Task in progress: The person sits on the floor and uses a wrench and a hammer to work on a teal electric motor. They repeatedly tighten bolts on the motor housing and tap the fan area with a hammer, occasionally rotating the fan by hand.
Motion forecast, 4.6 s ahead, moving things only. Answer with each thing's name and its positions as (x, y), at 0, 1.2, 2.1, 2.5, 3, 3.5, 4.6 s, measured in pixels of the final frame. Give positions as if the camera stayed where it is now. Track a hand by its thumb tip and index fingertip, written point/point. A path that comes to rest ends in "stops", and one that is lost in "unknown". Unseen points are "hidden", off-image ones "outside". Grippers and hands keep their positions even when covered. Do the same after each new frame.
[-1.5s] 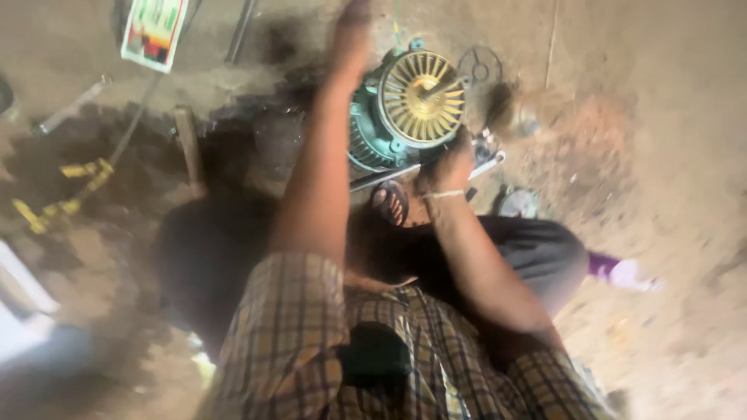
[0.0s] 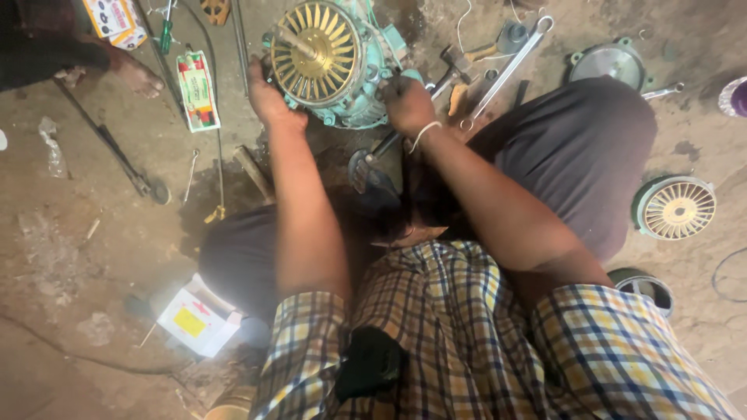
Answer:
left hand: (254, 60)/(276, 49) (279, 42)/(294, 49) (286, 46)/(296, 45) (285, 47)/(304, 45) (283, 48)/(298, 50) (281, 44)/(298, 42) (281, 46)/(300, 52)
right hand: (384, 86)/(384, 92) (392, 72)/(415, 88) (403, 59)/(416, 52) (408, 45)/(408, 47) (380, 100)/(384, 95) (408, 43)/(408, 39) (422, 70)/(429, 59)

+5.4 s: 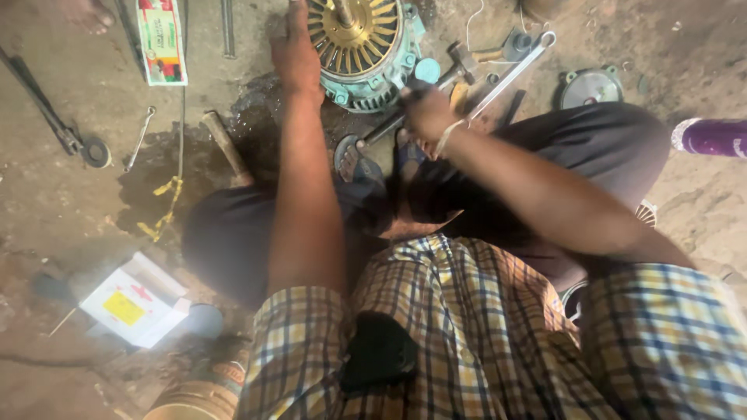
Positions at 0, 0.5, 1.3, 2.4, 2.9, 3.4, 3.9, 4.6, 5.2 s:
silver open-end wrench: (400, 85) hidden hidden hidden hidden hidden hidden hidden (373, 128)
right hand: (403, 93)/(401, 94) (408, 27)/(409, 3) (425, 40)/(429, 31) (426, 26)/(425, 14) (410, 71)/(416, 56) (429, 40)/(430, 31) (416, 63)/(417, 47) (405, 32)/outside (399, 165)/(401, 155)

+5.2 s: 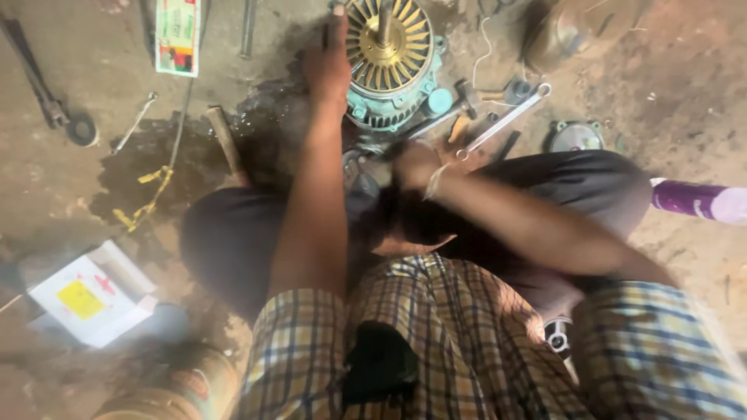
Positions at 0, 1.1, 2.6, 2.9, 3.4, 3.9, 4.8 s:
left hand: (338, 11)/(341, 20) outside outside outside outside outside outside
right hand: (396, 186)/(399, 177) (438, 18)/(459, 12) (443, 21)/(455, 20) (442, 45)/(447, 42) (424, 44)/(430, 27) (411, 47)/(414, 28) (411, 45)/(415, 31)

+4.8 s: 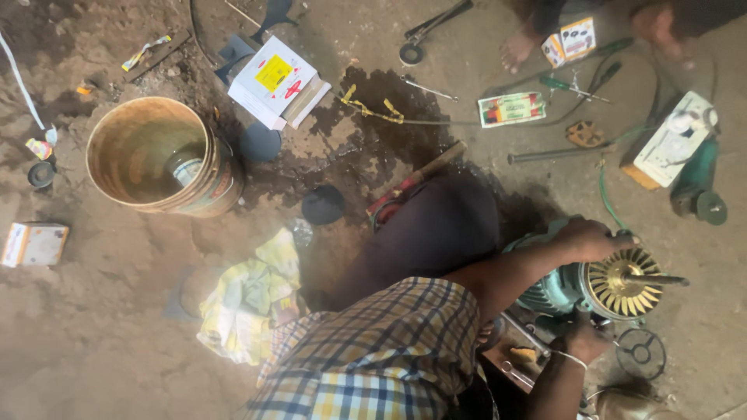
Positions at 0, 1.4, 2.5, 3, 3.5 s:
silver open-end wrench: hidden (720, 394) outside hidden hidden
left hand: (653, 242)/(609, 244) (631, 204)/(620, 209) outside outside (500, 132)/(503, 128)
right hand: (579, 302)/(591, 303) (712, 371)/(708, 358) outside outside outside

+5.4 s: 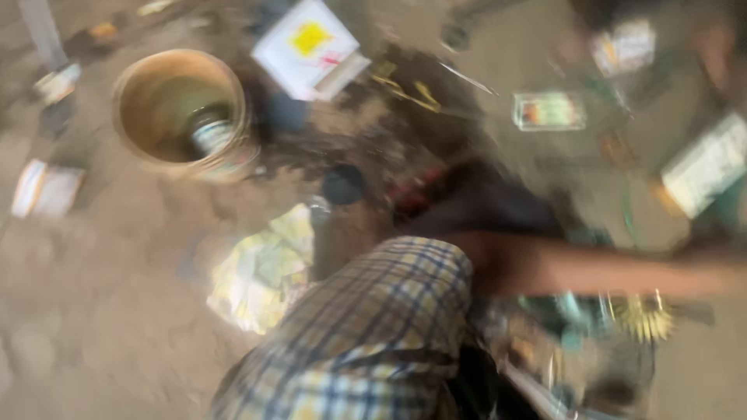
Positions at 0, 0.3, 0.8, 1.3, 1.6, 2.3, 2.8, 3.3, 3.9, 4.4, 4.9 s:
metal-handled hammer: hidden (561, 394) (509, 359) (514, 362) (517, 362) (516, 366) (516, 374) (521, 372) (472, 369) (499, 375) (493, 368)
left hand: outside (627, 226)/(610, 230) (598, 256)/(556, 280) (604, 257)/(564, 266) (608, 259)/(567, 269) (608, 260)/(568, 271) (610, 264)/(571, 275) (612, 261)/(571, 272) (612, 265)/(578, 276) (612, 264)/(577, 279) (610, 262)/(576, 273)
right hand: (732, 411)/(712, 414) (589, 386)/(580, 393) (554, 355)/(554, 361) (554, 358)/(554, 359) (561, 357)/(559, 361) (555, 362)/(553, 363) (557, 367)/(557, 370) (560, 363)/(558, 365) (504, 356)/(504, 360) (524, 362)/(525, 375) (519, 357)/(516, 366)

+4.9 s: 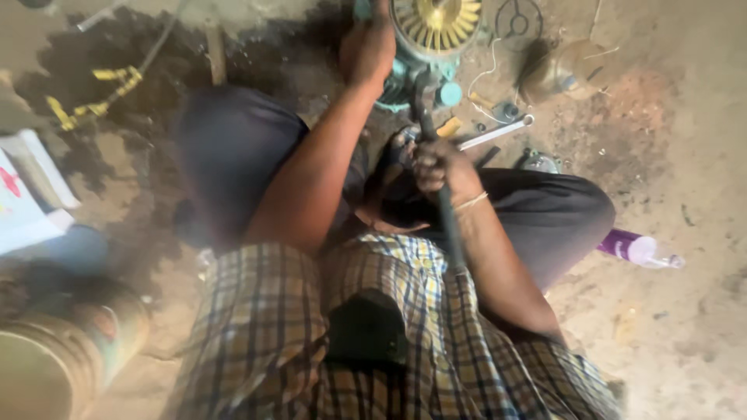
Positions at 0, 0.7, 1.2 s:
metal-handled hammer: (437, 166) (434, 183) (519, 88)
left hand: outside/(381, 31) outside/(379, 19) (334, 27)/(331, 34)
right hand: (427, 149)/(432, 158) (436, 148)/(428, 154) (513, 65)/(516, 64)

